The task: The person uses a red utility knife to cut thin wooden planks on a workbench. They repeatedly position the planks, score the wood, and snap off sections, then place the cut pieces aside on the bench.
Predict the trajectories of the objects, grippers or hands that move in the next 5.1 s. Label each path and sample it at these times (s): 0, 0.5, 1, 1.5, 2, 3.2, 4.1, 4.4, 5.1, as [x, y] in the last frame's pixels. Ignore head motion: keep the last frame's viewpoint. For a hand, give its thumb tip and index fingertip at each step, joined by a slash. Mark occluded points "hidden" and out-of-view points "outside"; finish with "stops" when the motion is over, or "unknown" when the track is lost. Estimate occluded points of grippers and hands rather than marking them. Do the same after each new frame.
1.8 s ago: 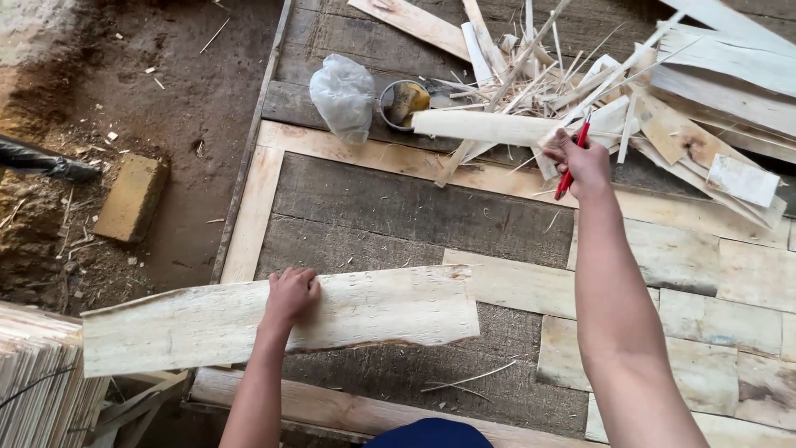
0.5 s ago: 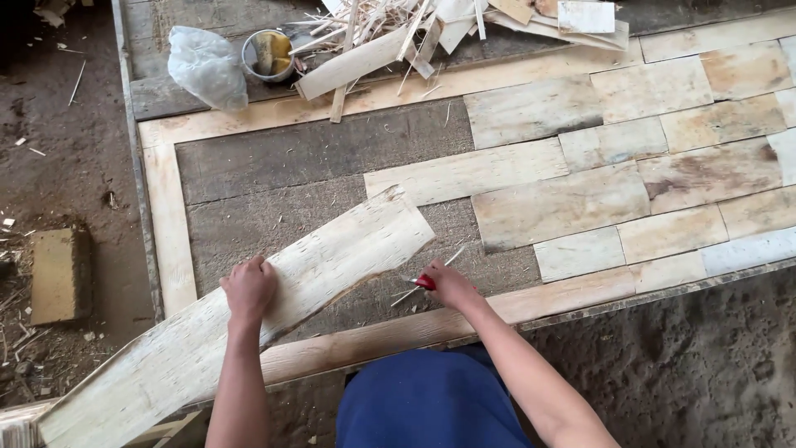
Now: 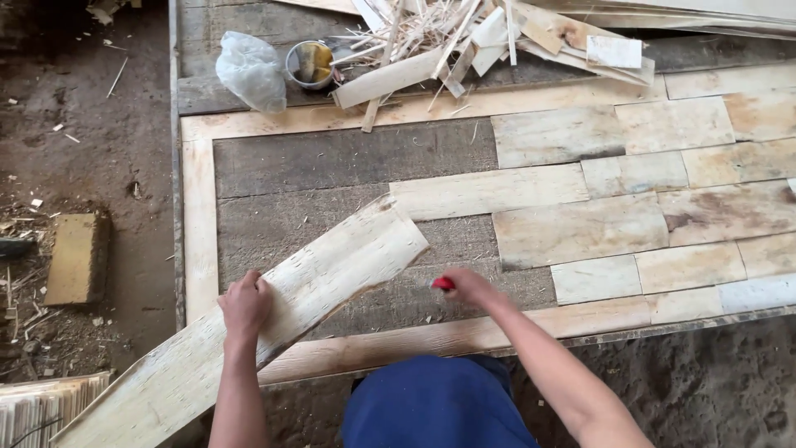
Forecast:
long pale wooden plank: [243, 329] [289, 301] [322, 284] [273, 299] [244, 330] [239, 331] [239, 332] [240, 332] [243, 326]
red utility knife: [444, 284] [521, 205] [520, 272] [483, 273] [419, 251] [355, 224] [385, 269] [392, 274] [406, 262]
long thin wood sliver: [481, 181] [517, 78] stops
left hand: [258, 283]/[265, 281] [315, 260]/[315, 261] [356, 244]/[354, 248] [320, 255]/[318, 259] [263, 286]/[260, 287] [349, 262]/[341, 238] [351, 262]/[342, 238] [350, 246]/[340, 231] [356, 102]/[357, 79]
right hand: [447, 296]/[444, 289] [494, 200]/[498, 202] [500, 268]/[501, 264] [465, 277]/[465, 275] [407, 264]/[408, 259] [349, 238]/[363, 240] [383, 281]/[395, 279] [390, 285]/[403, 283] [412, 275]/[421, 270]

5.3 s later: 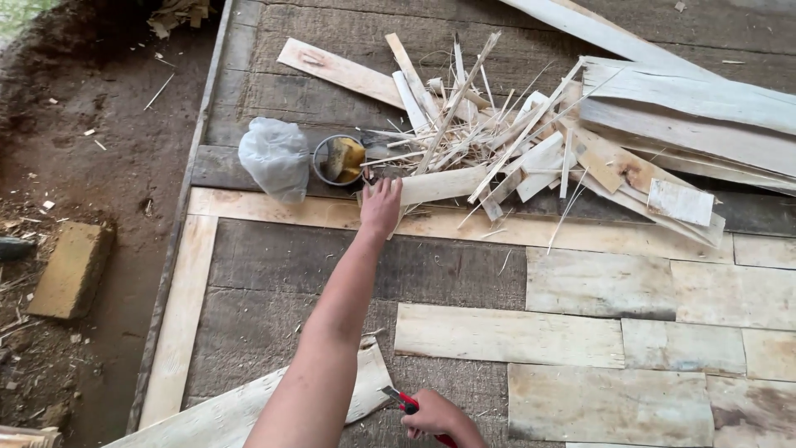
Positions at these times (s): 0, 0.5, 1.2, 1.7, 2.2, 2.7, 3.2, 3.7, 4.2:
red utility knife: [412, 404] [425, 377] [445, 425] [392, 402] [397, 412] [398, 411] [397, 407] stops
short narrow wooden strip: [429, 188] [411, 229] [424, 380] [357, 386] stops
left hand: [397, 205]/[399, 179] [390, 288]/[373, 259] [332, 443]/[309, 379] [356, 406]/[335, 375] [357, 410]/[336, 370] [359, 415]/[340, 374] [363, 413]/[350, 370] [362, 410]/[351, 367] [365, 409]/[351, 363]
right hand: [405, 422]/[410, 426] [404, 377]/[405, 382] [426, 420]/[435, 418] [376, 409]/[380, 399] [380, 423]/[383, 413] [383, 422]/[383, 414] [383, 419]/[383, 410] [380, 419]/[383, 411] [378, 431]/[383, 422]

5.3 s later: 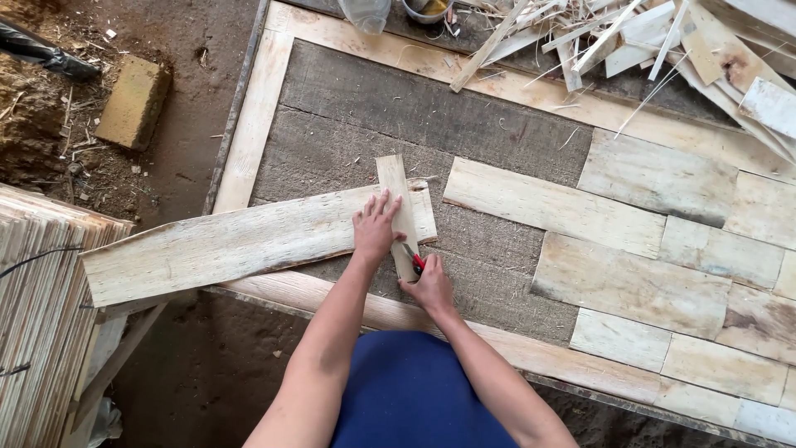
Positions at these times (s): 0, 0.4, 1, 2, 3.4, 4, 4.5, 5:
red utility knife: [417, 260] [417, 259] [432, 232] [406, 194] [425, 235] [405, 188] [406, 191] [413, 228]
right hand: [401, 284]/[423, 266] [402, 285]/[423, 266] [428, 244]/[427, 246] [391, 209]/[406, 216] [419, 248]/[423, 261] [394, 200]/[408, 211] [394, 208]/[407, 216] [405, 236]/[421, 244]

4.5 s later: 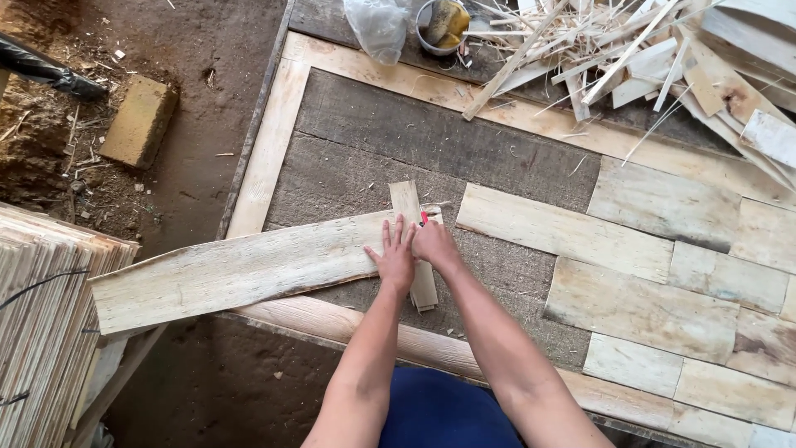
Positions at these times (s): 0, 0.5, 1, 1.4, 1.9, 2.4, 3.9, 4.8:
long pale wooden plank: [269, 266] [269, 266] [269, 266] [269, 266] [269, 266] [272, 269] [313, 294] [279, 256]
red utility knife: [424, 219] [432, 256] [439, 280] [440, 291] [443, 296] [499, 293] [502, 328] hidden
short narrow wooden strip: [413, 245] [412, 242] [411, 242] [411, 240] [414, 243] [487, 233] [524, 243] [524, 243]
left hand: [417, 263]/[414, 227] [417, 260]/[414, 224] [419, 261]/[415, 224] [420, 260]/[414, 223] [417, 255]/[404, 230] [391, 239]/[386, 216] [439, 261]/[422, 263] [416, 263]/[403, 256]
right hand: [411, 235]/[422, 243] [422, 264]/[437, 270] [430, 287]/[441, 294] [433, 299]/[443, 308] [414, 314]/[444, 298] [465, 299]/[488, 297] [473, 266]/[444, 281] [492, 272]/[475, 263]

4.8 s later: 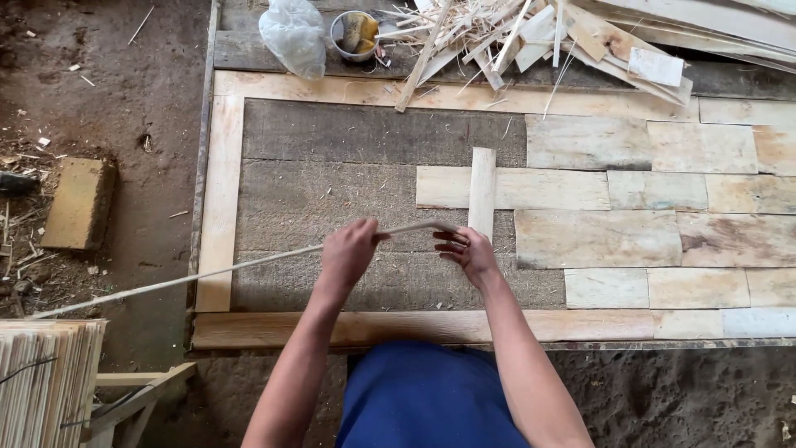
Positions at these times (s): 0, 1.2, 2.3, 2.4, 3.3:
long pale wooden plank: [255, 263] [207, 326] [252, 305] stops
red utility knife: hidden [450, 244] [398, 220] [398, 221] [402, 228]
left hand: [387, 239]/[374, 236] [359, 239]/[353, 225] [382, 236]/[384, 204] stops
right hand: [457, 228]/[441, 226] [442, 253]/[445, 252] [397, 234]/[407, 240] [396, 234]/[407, 241] [400, 243]/[411, 250]

